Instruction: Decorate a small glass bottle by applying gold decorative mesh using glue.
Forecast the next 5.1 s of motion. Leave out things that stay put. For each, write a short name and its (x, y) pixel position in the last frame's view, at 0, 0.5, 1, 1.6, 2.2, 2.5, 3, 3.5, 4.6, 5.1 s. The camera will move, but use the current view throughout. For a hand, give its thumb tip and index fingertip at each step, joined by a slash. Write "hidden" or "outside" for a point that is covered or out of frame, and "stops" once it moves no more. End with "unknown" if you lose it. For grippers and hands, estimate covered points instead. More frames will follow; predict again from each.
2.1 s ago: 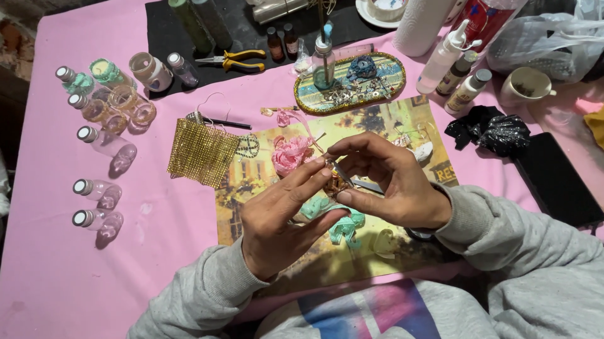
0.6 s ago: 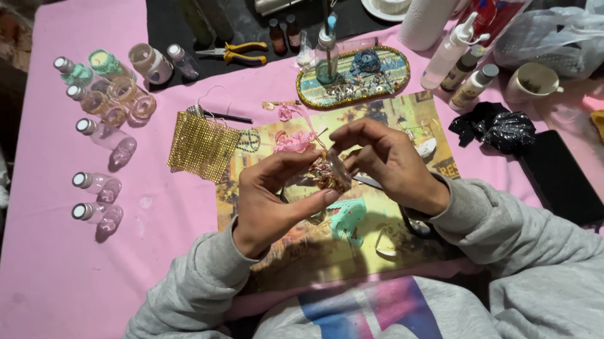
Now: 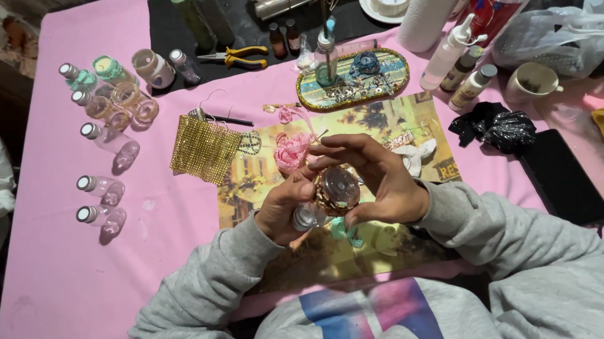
small clear bottle with silver cap: (326, 198) (329, 202) (329, 186) (318, 186) (341, 181) (350, 184) (353, 185) (350, 183) (352, 191) (351, 191)
gold sequin trim band: (324, 200) (332, 210) (326, 202) (334, 185) (322, 191) (325, 191) (325, 190) (323, 194) (331, 196) (335, 196)
translucent glue bottle with white nozzle: (444, 57) (444, 57) (444, 57) (444, 57) (444, 57) (444, 57) (444, 57) (444, 57) (434, 47) (461, 156)
left hand: (309, 187)/(340, 162) (304, 188)/(347, 168) (293, 197)/(319, 142) (333, 205)/(311, 156) (334, 213)/(325, 167) (335, 213)/(336, 175) (336, 208)/(335, 167) (334, 207)/(336, 175) (342, 218)/(337, 170) (341, 222)/(336, 195)
right hand: (352, 226)/(327, 139) (355, 221)/(320, 147) (341, 213)/(337, 140) (335, 213)/(333, 157) (340, 208)/(339, 149) (387, 182)/(412, 105) (445, 104)/(501, 69) (424, 70)/(464, 34) (436, 51)/(466, 34) (486, 138)/(444, 138)

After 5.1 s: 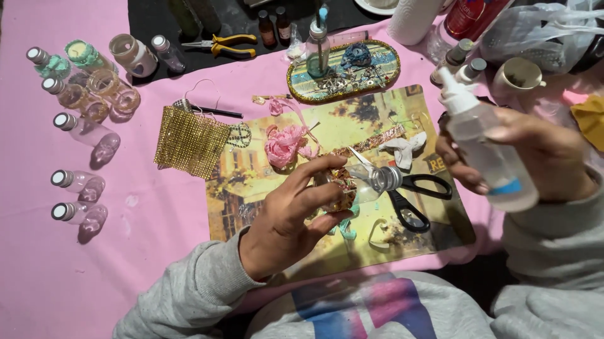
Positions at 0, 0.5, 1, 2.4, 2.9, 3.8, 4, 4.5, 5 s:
small clear bottle with silver cap: (359, 185) (360, 185) (360, 189) (355, 190) (348, 189) (337, 188) (339, 189) (347, 194) (346, 193)
gold sequin trim band: (342, 190) (343, 192) (340, 193) (342, 211) (341, 211) hidden hidden (341, 218) (340, 216)
translucent glue bottle with white nozzle: (487, 151) (503, 181) (532, 198) (480, 180) (473, 170) (434, 161) (444, 171) (457, 180) (460, 192)
left hand: (346, 217)/(345, 190) (337, 219)/(343, 186) (345, 222)/(327, 188) (351, 218)/(336, 177) (345, 215)/(332, 179) (330, 214)/(321, 183) (331, 214)/(324, 182) (350, 223)/(331, 176) (347, 221)/(330, 178)
right hand: (494, 132)/(448, 130) (519, 182)/(476, 160) (542, 206)/(528, 150) (491, 231)/(485, 142) (481, 226)/(469, 136) (437, 209)/(427, 138) (439, 209)/(435, 151) (446, 231)/(444, 152) (445, 228)/(445, 173)

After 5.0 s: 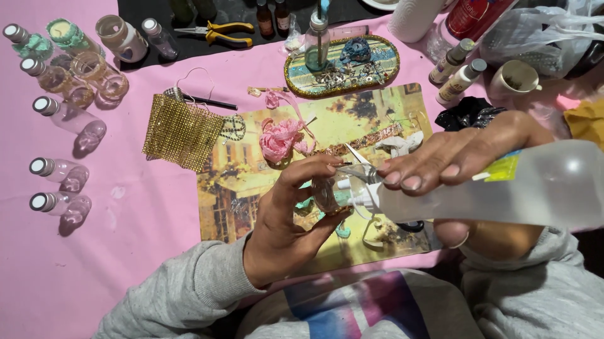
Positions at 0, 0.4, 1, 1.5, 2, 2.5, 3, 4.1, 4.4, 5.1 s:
small clear bottle with silver cap: (345, 186) (342, 187) (343, 186) (341, 187) (341, 188) (342, 190) (343, 188) (352, 182) (351, 176) (349, 176)
gold sequin trim band: (339, 210) (337, 210) (335, 212) (336, 212) (332, 213) (335, 215) (333, 214) (335, 203) (332, 200) (331, 198)
translucent glue bottle with white nozzle: (491, 188) (491, 186) (476, 197) (478, 197) (463, 200) (474, 182) (462, 197) (497, 210) (491, 76) (434, 37)
left hand: (346, 215)/(331, 170) (346, 215)/(331, 167) (345, 216)/(330, 168) (344, 217)/(330, 169) (339, 217)/(329, 169) (344, 217)/(328, 171) (340, 218)/(327, 168) (341, 211)/(322, 162) (340, 208)/(317, 156) (339, 205)/(317, 153)
right hand: (456, 225)/(457, 168) (456, 248)/(449, 147) (432, 240)/(436, 173) (431, 241)/(437, 171) (418, 244)/(420, 183) (435, 231)/(437, 160) (419, 245)/(418, 176) (453, 225)/(484, 195) (458, 95)/(454, 86) (415, 60)/(423, 60)

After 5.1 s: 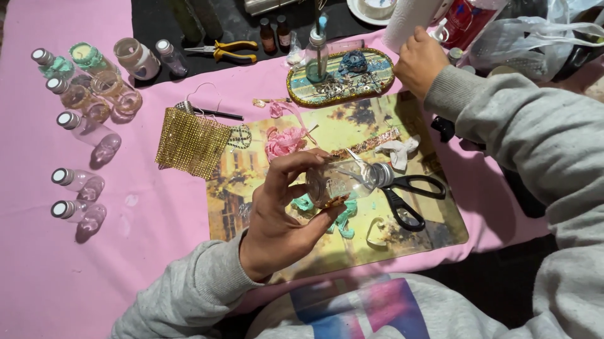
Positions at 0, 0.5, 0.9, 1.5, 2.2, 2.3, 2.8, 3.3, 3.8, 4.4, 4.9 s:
gold sequin trim band: (333, 202) (334, 202) (330, 201) (338, 203) (329, 193) (329, 193) (326, 188) (326, 188) (323, 186) (325, 183) (328, 184)
left hand: (341, 209)/(318, 160) (340, 211)/(318, 162) (341, 213)/(305, 166) (339, 219)/(323, 162) (344, 217)/(334, 183) (343, 216)/(335, 188) (341, 218)/(337, 193) (339, 219)/(335, 199) (338, 213)/(337, 191) stops
right hand: (412, 71)/(420, 70) (411, 60)/(413, 55) (374, 216)/(347, 141) (369, 206)/(346, 158) (366, 208)/(344, 160) (365, 208)/(343, 162) (365, 212)/(344, 166) (364, 217)/(346, 171) (350, 210)/(334, 163) (343, 198)/(332, 166) (342, 198)/(337, 170)

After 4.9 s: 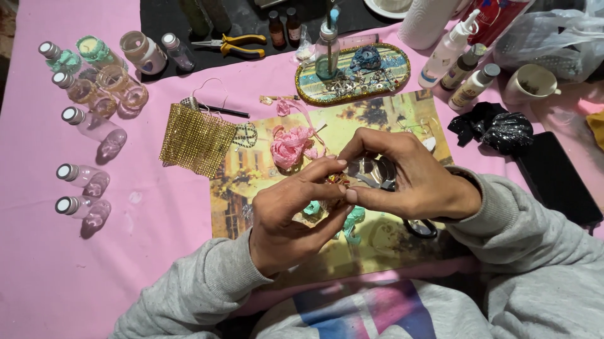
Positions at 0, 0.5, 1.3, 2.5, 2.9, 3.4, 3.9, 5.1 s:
left hand: (347, 210)/(342, 188) (349, 212)/(346, 187) (347, 212)/(344, 184) (348, 212)/(346, 186) (347, 212)/(345, 187) (351, 216)/(348, 185) (349, 217)/(347, 187) (341, 209)/(333, 206)

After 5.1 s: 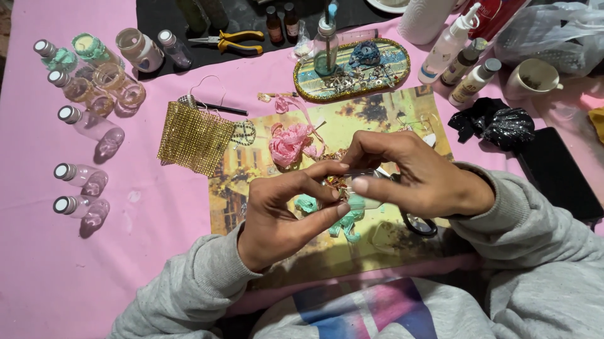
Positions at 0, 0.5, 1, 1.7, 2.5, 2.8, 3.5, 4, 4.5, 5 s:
small clear bottle with silver cap: (363, 186) (370, 187) (355, 164) (336, 147) (342, 133) (329, 119) (315, 176) (332, 167) (328, 170) (311, 137)
gold sequin trim band: (336, 186) (332, 179) (323, 167) (309, 156) (310, 146) (304, 144) (291, 182) (300, 181) (297, 185) (283, 156)
left hand: (341, 209)/(333, 205) (332, 206)/(322, 194) (332, 190)/(323, 183) (322, 175)/(313, 166) (294, 148)/(285, 143) (286, 124)/(284, 119) (284, 172)/(284, 160) (293, 167)/(289, 159) (289, 172)/(285, 165) (272, 151)/(262, 147)
right hand: (355, 188)/(349, 172) (439, 179)/(430, 158) (365, 227)/(361, 173) (345, 227)/(344, 167) (395, 229)/(377, 238) (335, 262)/(349, 247) (338, 259)/(340, 257) (329, 261)/(320, 256) (333, 261)/(321, 254) (377, 176)/(372, 162)

